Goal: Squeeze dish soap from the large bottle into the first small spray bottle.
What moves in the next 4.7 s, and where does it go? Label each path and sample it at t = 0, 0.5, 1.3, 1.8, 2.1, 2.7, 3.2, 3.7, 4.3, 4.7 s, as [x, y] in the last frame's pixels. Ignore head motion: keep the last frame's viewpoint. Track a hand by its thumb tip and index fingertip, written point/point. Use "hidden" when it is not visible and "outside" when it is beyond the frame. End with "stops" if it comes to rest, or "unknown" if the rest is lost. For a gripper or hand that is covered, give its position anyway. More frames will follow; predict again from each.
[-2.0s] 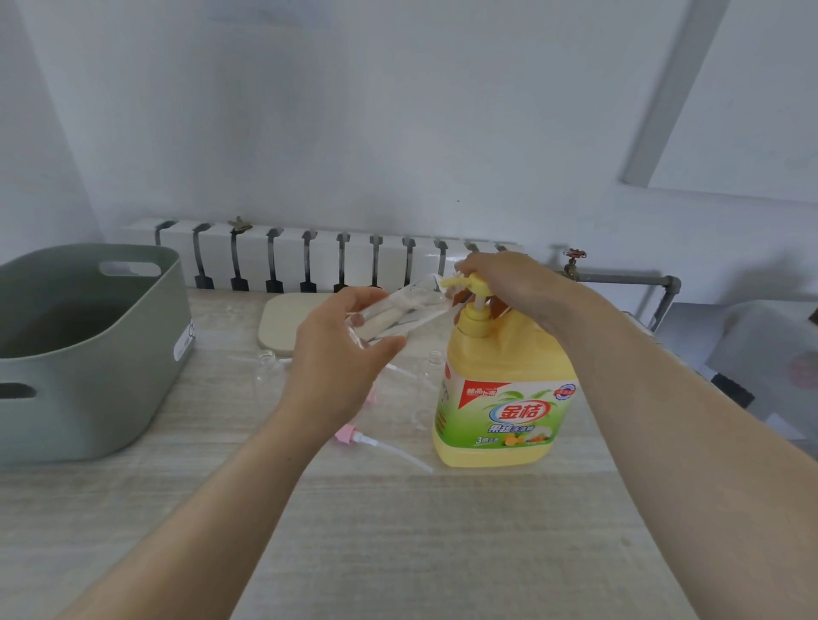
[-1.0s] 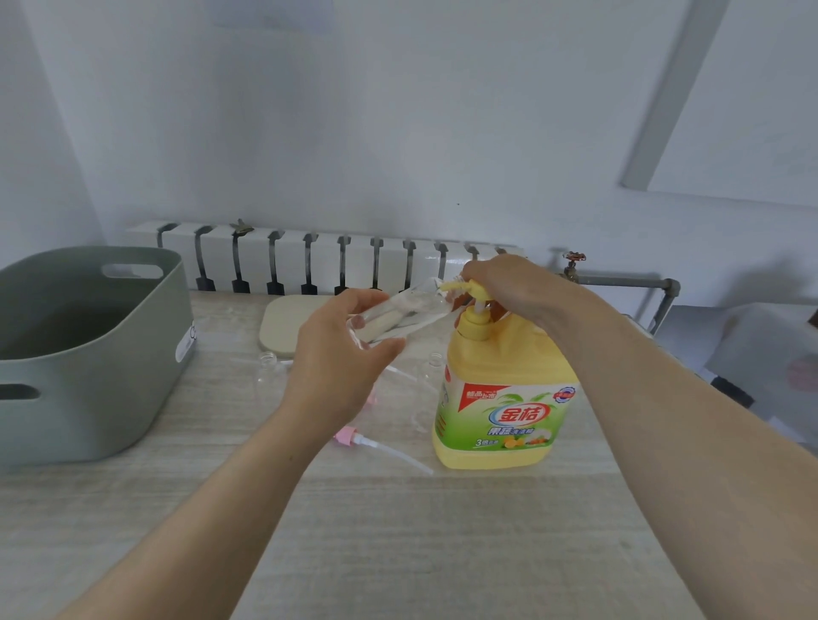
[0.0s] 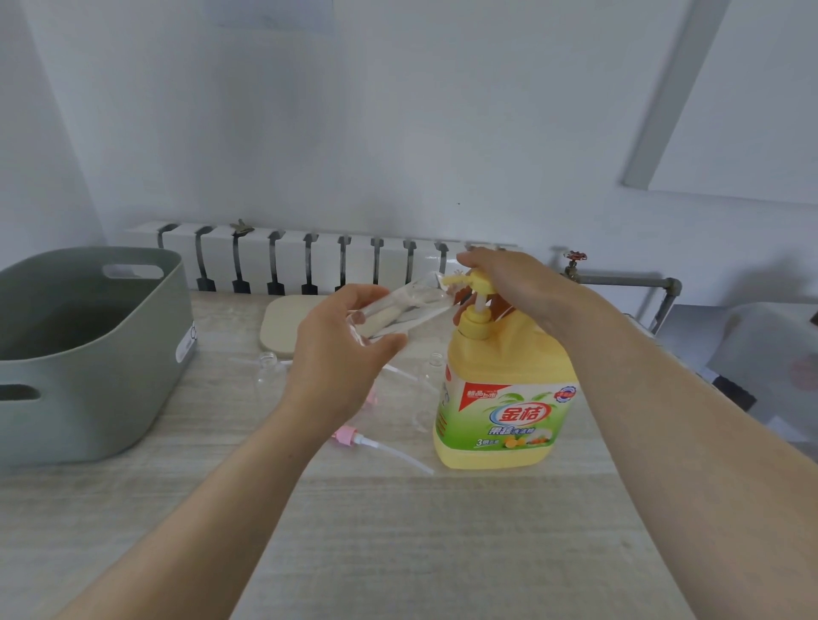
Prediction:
right hand: [463, 250]/[464, 281] [471, 271]/[471, 304] [462, 250]/[451, 294] [465, 257]/[457, 290] [475, 277]/[477, 302] [462, 249]/[460, 283] [459, 252]/[461, 292] [468, 274]/[461, 310] [462, 240]/[459, 283] [464, 256]/[456, 291]

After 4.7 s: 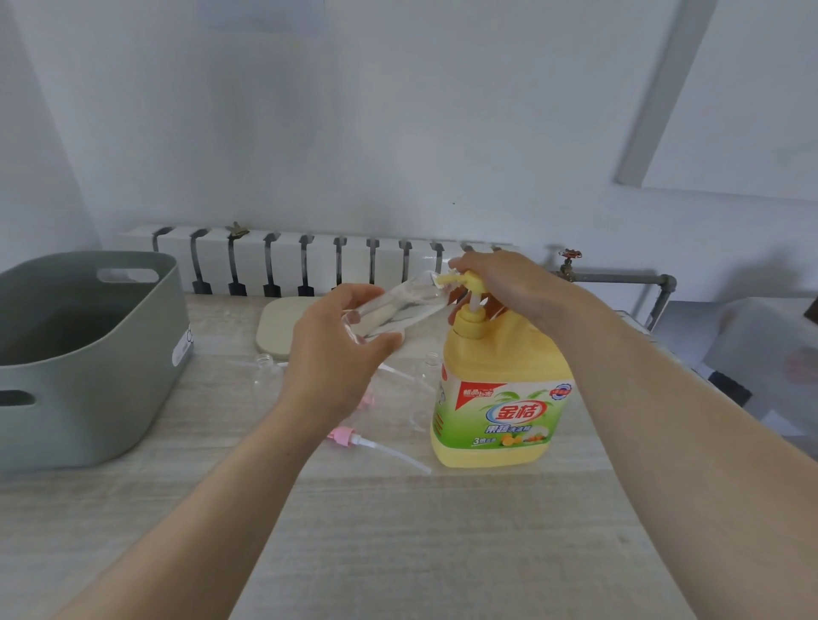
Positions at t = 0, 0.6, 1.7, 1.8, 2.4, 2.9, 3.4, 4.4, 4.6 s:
left hand: [398, 329]/[383, 286] [397, 337]/[384, 294] [396, 337]/[382, 296] [396, 337]/[383, 296] [398, 329]/[382, 286] [397, 335]/[382, 294] [399, 346]/[377, 308] [405, 344]/[389, 307] [399, 337]/[385, 297]
right hand: [458, 255]/[451, 290] [456, 265]/[449, 301] [462, 283]/[457, 311] [454, 269]/[448, 303] [455, 259]/[455, 310] [451, 258]/[454, 309] [460, 221]/[441, 299] [450, 264]/[444, 301] [452, 264]/[443, 303]

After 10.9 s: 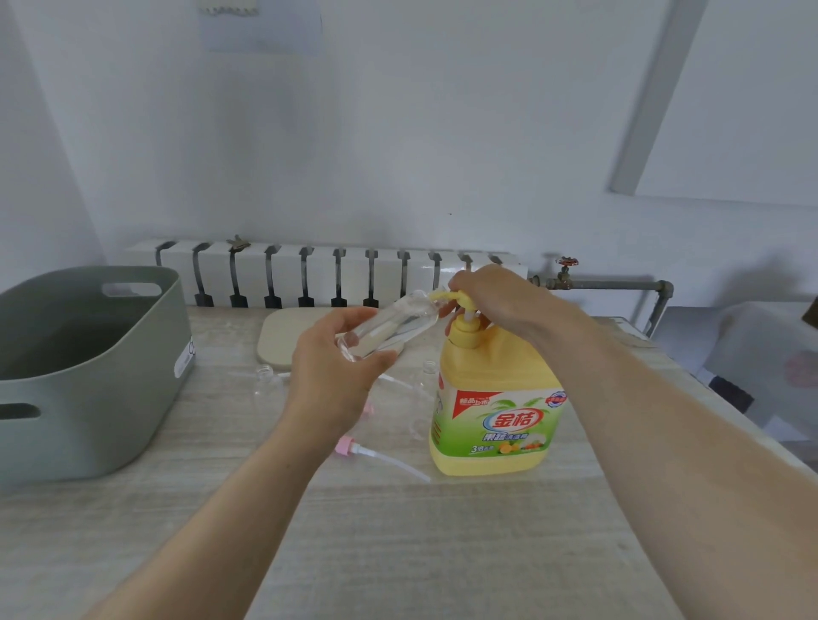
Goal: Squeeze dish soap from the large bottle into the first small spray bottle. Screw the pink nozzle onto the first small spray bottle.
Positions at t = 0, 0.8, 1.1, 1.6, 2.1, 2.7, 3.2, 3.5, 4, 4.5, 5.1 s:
small clear plastic bottle: [387, 327] [401, 345] [410, 348] [394, 351] [376, 348] [276, 400] [269, 461] stops
pink pump nozzle with tube: [348, 446] [348, 446] [348, 446] [348, 446] [348, 446] [348, 446] [321, 448] [322, 444] [316, 458] [307, 345] [266, 325]
left hand: [393, 347]/[379, 308] [408, 368]/[391, 340] [420, 370]/[404, 345] [410, 377]/[388, 355] [392, 377]/[370, 351] [297, 426]/[277, 387] [285, 489]/[268, 450] [287, 491]/[272, 456] [288, 490]/[273, 453] [290, 490]/[274, 450] [293, 489]/[277, 449]
right hand: [452, 278]/[439, 311] [450, 238]/[449, 320] [450, 236]/[441, 316] [461, 242]/[443, 298] [445, 242]/[441, 278] [313, 338]/[296, 338] [332, 438]/[334, 427] [339, 443]/[332, 434] [340, 456]/[342, 449] [307, 349]/[311, 336] [271, 328]/[276, 319]

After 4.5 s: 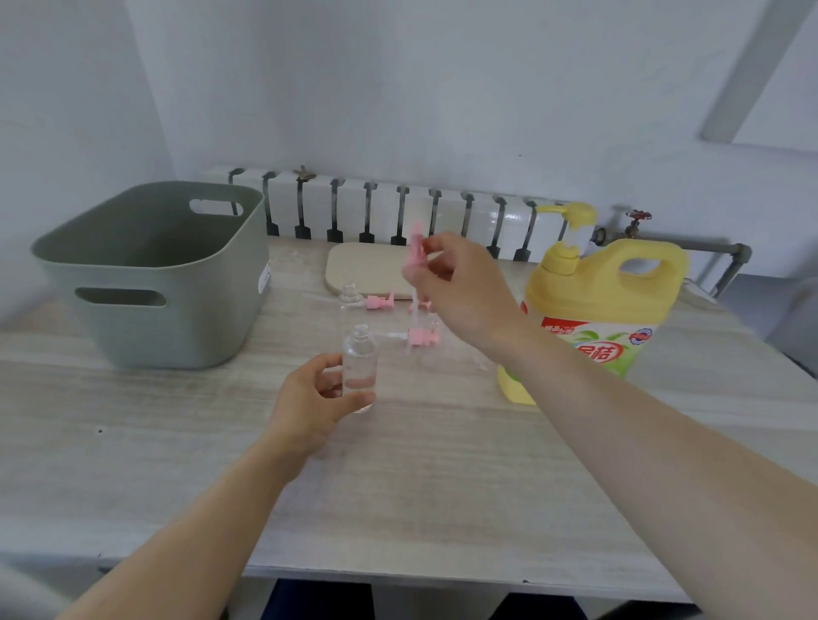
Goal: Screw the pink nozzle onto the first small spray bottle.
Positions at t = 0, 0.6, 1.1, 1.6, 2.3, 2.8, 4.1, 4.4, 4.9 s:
pink pump nozzle with tube: [417, 253] [396, 221] [368, 269] [361, 308] [366, 312] stops
right hand: [408, 261]/[409, 251] [387, 232]/[388, 225] [363, 282]/[365, 285] [360, 320]/[361, 323] [346, 333]/[369, 335] [356, 332]/[352, 318] [345, 340]/[367, 321] [355, 336]/[365, 324] [347, 337]/[361, 319]

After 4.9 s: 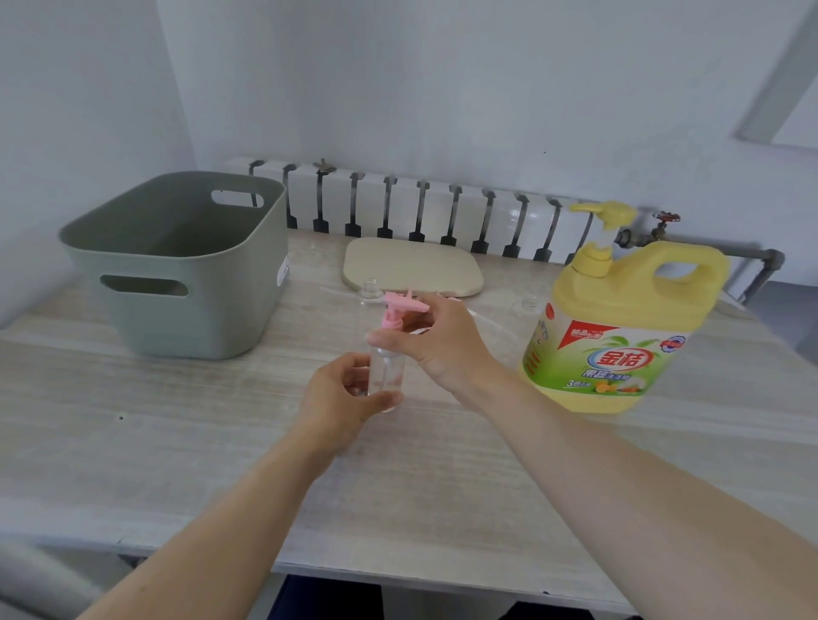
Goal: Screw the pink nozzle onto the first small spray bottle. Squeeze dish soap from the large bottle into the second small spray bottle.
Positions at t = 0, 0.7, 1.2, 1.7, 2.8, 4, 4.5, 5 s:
small clear plastic bottle: [385, 372] [385, 372] [385, 373] [331, 330] [306, 316] stops
pink pump nozzle with tube: [395, 312] [390, 313] [387, 313] [323, 275] [301, 264] stops
small clear plastic bottle: [369, 312] [369, 312] [369, 312] [369, 312] [369, 312] [524, 249] [529, 234] [541, 222]
left hand: [404, 395]/[387, 366] [402, 395]/[386, 366] [403, 394]/[387, 371] [350, 348]/[329, 326] [380, 326]/[336, 301] [525, 271]/[507, 231] [526, 254]/[512, 210] [535, 241]/[523, 192]
right hand: [368, 334]/[382, 316] [375, 330]/[379, 329] [376, 333]/[369, 327] [376, 324]/[387, 298] [413, 320]/[405, 333] [653, 161]/[628, 190] [591, 189]/[569, 228] [586, 231]/[571, 242]

